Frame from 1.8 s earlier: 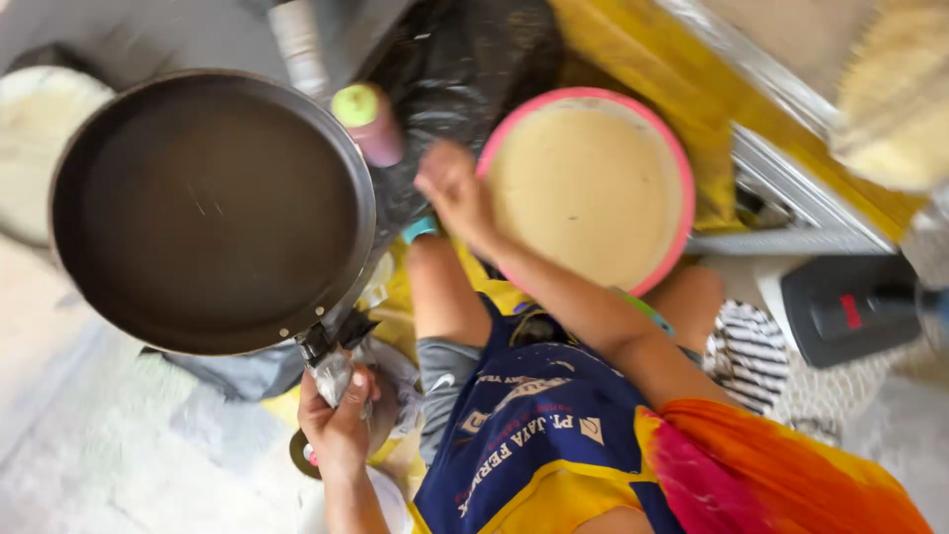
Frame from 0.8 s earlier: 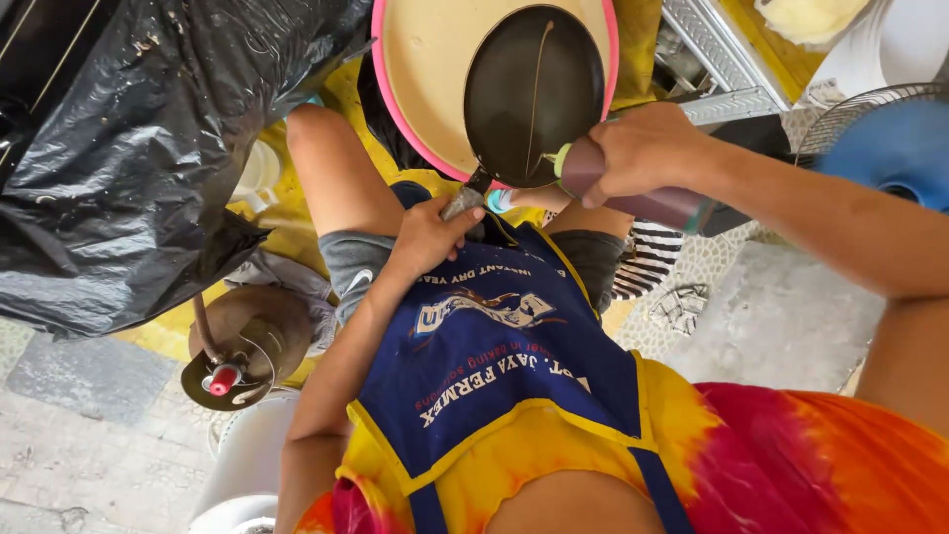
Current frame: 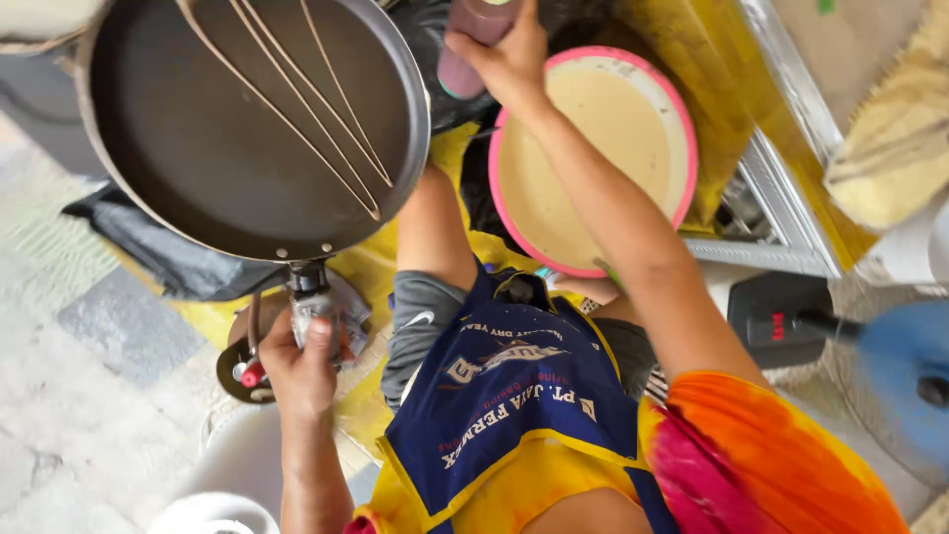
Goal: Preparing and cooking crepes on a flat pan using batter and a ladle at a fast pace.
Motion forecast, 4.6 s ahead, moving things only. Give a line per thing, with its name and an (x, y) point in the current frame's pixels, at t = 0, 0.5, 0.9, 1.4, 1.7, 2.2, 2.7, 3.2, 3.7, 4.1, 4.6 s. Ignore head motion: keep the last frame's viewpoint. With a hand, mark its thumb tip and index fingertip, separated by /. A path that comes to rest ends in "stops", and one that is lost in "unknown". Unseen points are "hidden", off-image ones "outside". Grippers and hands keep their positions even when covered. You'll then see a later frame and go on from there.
black frying pan with wrapped handle: (255, 111) (471, 121) (579, 100) (769, 111) (707, 83) (524, 115) (551, 153) (572, 154) (625, 136) (601, 105) (612, 109)
squeeze bottle with green cap: (474, 44) hidden hidden hidden hidden hidden hidden hidden (445, 13) stops
ladle with green handle: (608, 271) (608, 271) (608, 271) (608, 271) (608, 271) (608, 271) (625, 264) (733, 210) (719, 190) (771, 153) (753, 192)
left hand: (321, 320)/(333, 322) (439, 280)/(445, 250) (255, 336)/(268, 338) (263, 365)/(256, 371) (264, 366)/(245, 362) (603, 306)/(572, 258) (513, 256)/(495, 255) (510, 232)/(481, 248) (564, 188)/(534, 208) (550, 170)/(534, 197) (579, 215)/(570, 227)
right hand: (449, 35)/outside (446, 259)/(433, 230) (622, 238)/(598, 213) (751, 237)/(731, 206) (712, 239)/(680, 211) (600, 257)/(559, 253) (631, 280)/(642, 285) (790, 248)/(787, 238) (779, 256)/(790, 216) (812, 218)/(814, 175) (835, 276)/(808, 243)

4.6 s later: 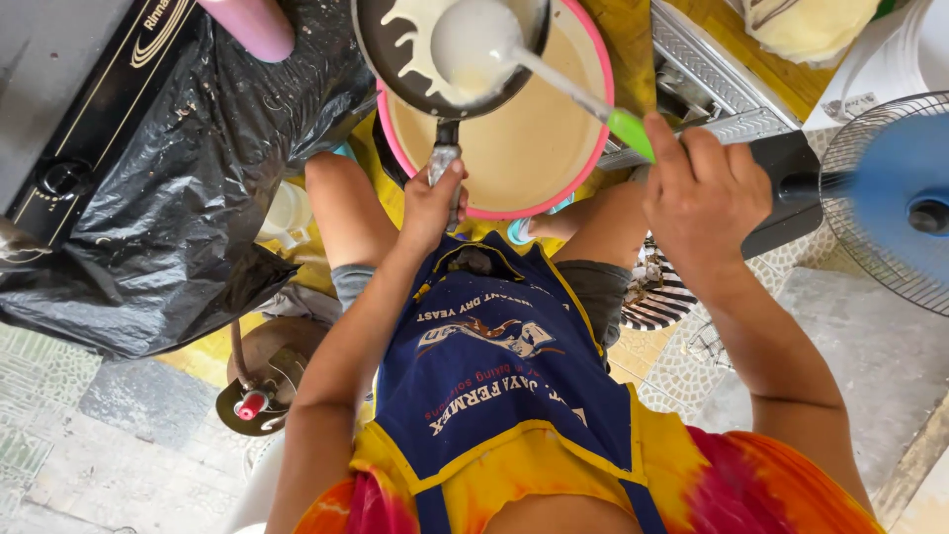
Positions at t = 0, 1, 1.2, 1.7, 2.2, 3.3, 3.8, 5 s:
black frying pan with wrapped handle: (449, 42) (564, 98) (574, 95) (539, 81) (524, 72) (519, 72) (463, 37) outside
ladle with green handle: (556, 82) (634, 74) (633, 71) (626, 74) (606, 137) hidden (585, 205) (585, 205)
left hand: (460, 164)/(460, 179) (499, 211)/(487, 224) (503, 213)/(493, 227) (479, 196)/(472, 210) (418, 170)/(392, 170) (454, 191)/(433, 169) (438, 143)/(428, 172) outside/(141, 4)
right hand: (684, 142)/(649, 116) (713, 169)/(717, 126) (715, 171)/(716, 129) (691, 155)/(701, 121) (648, 176)/(654, 160) (469, 190)/(471, 171) outside (834, 13)/outside

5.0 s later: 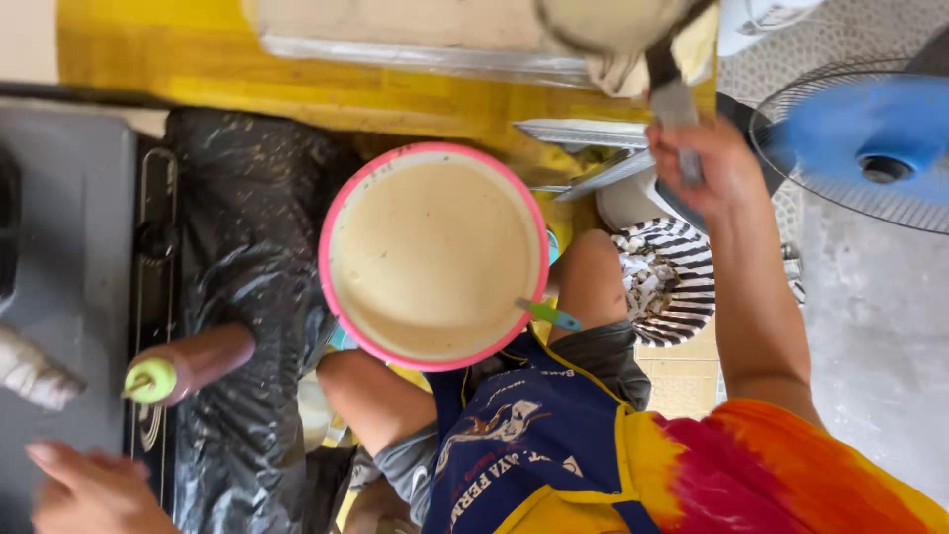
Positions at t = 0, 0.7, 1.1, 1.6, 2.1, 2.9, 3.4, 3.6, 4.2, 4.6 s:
black frying pan with wrapped handle: (623, 18) (578, 7) (551, 1) (114, 484) (206, 490) (455, 329) (233, 442) outside (391, 344) (407, 316)
squeeze bottle with green cap: (190, 365) (190, 365) (190, 365) (231, 355) (276, 343) (555, 345) (316, 338) (168, 411) (201, 433) (201, 433)
ladle with green handle: (549, 313) (549, 313) (549, 313) (549, 313) (549, 313) (549, 313) (549, 313) (544, 313) (532, 312) (542, 258)
left hand: (43, 443)/(124, 465) (336, 420)/(343, 440) (454, 351)/(436, 333) outside outside (470, 434)/(467, 450) outside outside (427, 454)/(417, 470) (411, 424)/(387, 449)
right hand: (661, 138)/(646, 105) outside (550, 47)/(557, 35) (305, 426)/(308, 412) (259, 333)/(265, 273) (549, 365)/(542, 302) (317, 314)/(311, 259) (206, 396)/(185, 328) (552, 308)/(558, 307) (616, 246)/(603, 239)

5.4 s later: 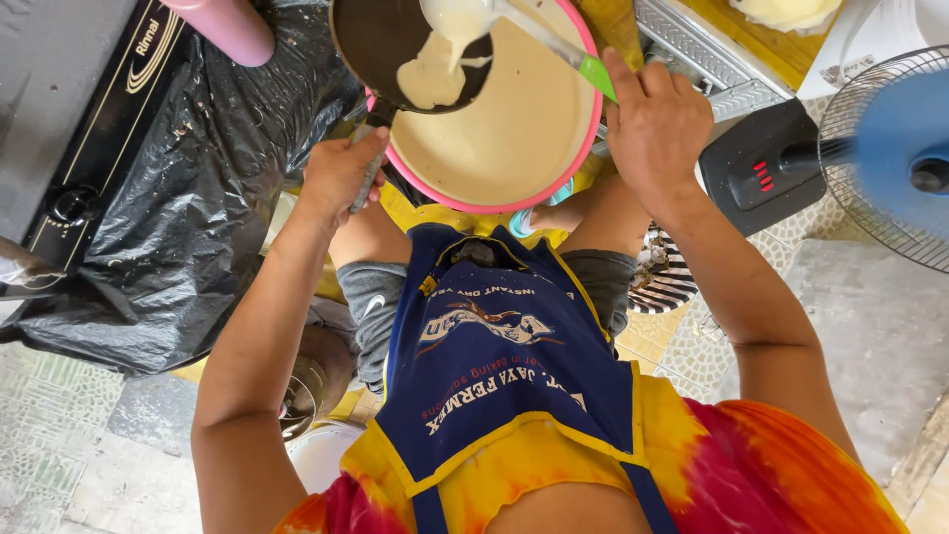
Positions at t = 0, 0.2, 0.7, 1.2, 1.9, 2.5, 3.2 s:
black frying pan with wrapped handle: (412, 44) (412, 45) (481, 36) (544, 93) (481, 66) (498, 77) (403, 87)
ladle with green handle: (541, 33) (535, 21) (527, 75) (583, 78) (623, 83) (566, 169) hidden
left hand: (388, 132)/(381, 164) (383, 159)/(397, 186) (452, 137)/(460, 166) (476, 199)/(463, 214) (424, 183)/(396, 180) (402, 173)/(391, 180) (391, 176)/(400, 191)
right hand: (628, 99)/(611, 53) (613, 87)/(604, 35) (623, 134)/(605, 98) (634, 153)/(640, 114) (664, 157)/(671, 127) (599, 188)/(596, 189) (261, 238)/(240, 221)

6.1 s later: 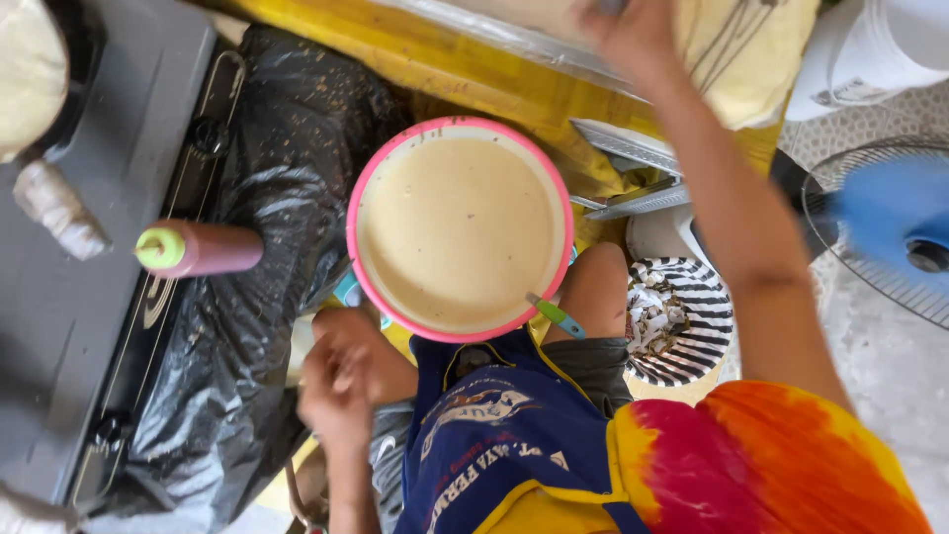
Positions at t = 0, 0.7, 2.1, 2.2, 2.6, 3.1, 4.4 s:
black frying pan with wrapped handle: hidden (15, 451) (402, 292) (359, 299) (181, 404) (421, 304) (644, 297)
squeeze bottle with green cap: (200, 249) (197, 242) (508, 255) (473, 242) (221, 250) stops
left hand: (353, 354)/(326, 338) (235, 503)/(237, 513) (388, 431)/(398, 441) (365, 447)/(378, 455) outside (411, 473)/(401, 495) (566, 411)/(548, 426)

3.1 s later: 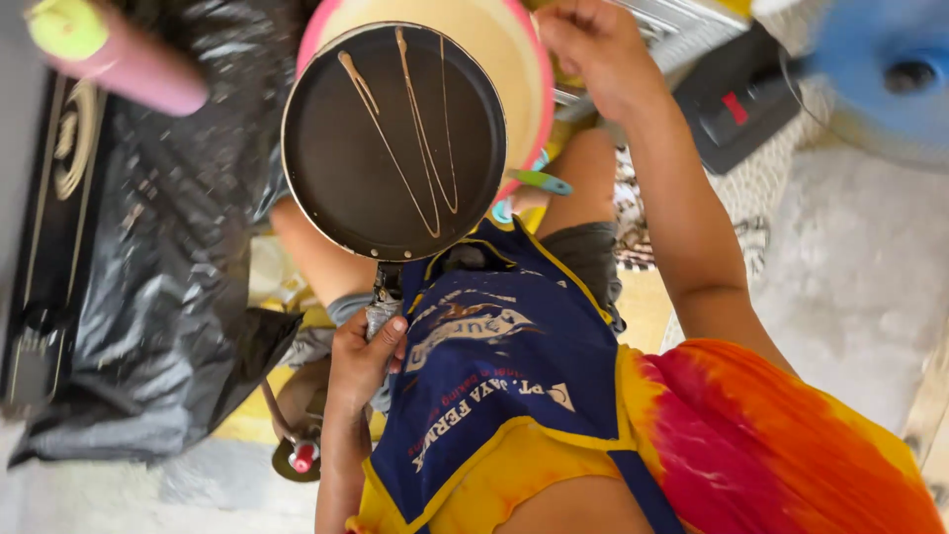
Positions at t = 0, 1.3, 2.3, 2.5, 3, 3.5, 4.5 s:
black frying pan with wrapped handle: (393, 141) (644, 123) (347, 121) (352, 106) (373, 80) (319, 69) (462, 91)
ladle with green handle: (540, 181) hidden (518, 95) (553, 66) (470, 74) (438, 16) (507, 61)
left hand: (403, 318)/(395, 343) (559, 244)/(542, 262) (346, 239)/(332, 276) (339, 229)/(313, 251) (343, 175)/(349, 205) (322, 201)/(349, 218) (419, 201)/(416, 222)
right hand: (534, 30)/(536, 27) (697, 213)/(699, 203) (568, 97)/(568, 100) (632, 75)/(621, 55) (585, 109)/(562, 63) (549, 70)/(519, 17) (589, 131)/(587, 91)

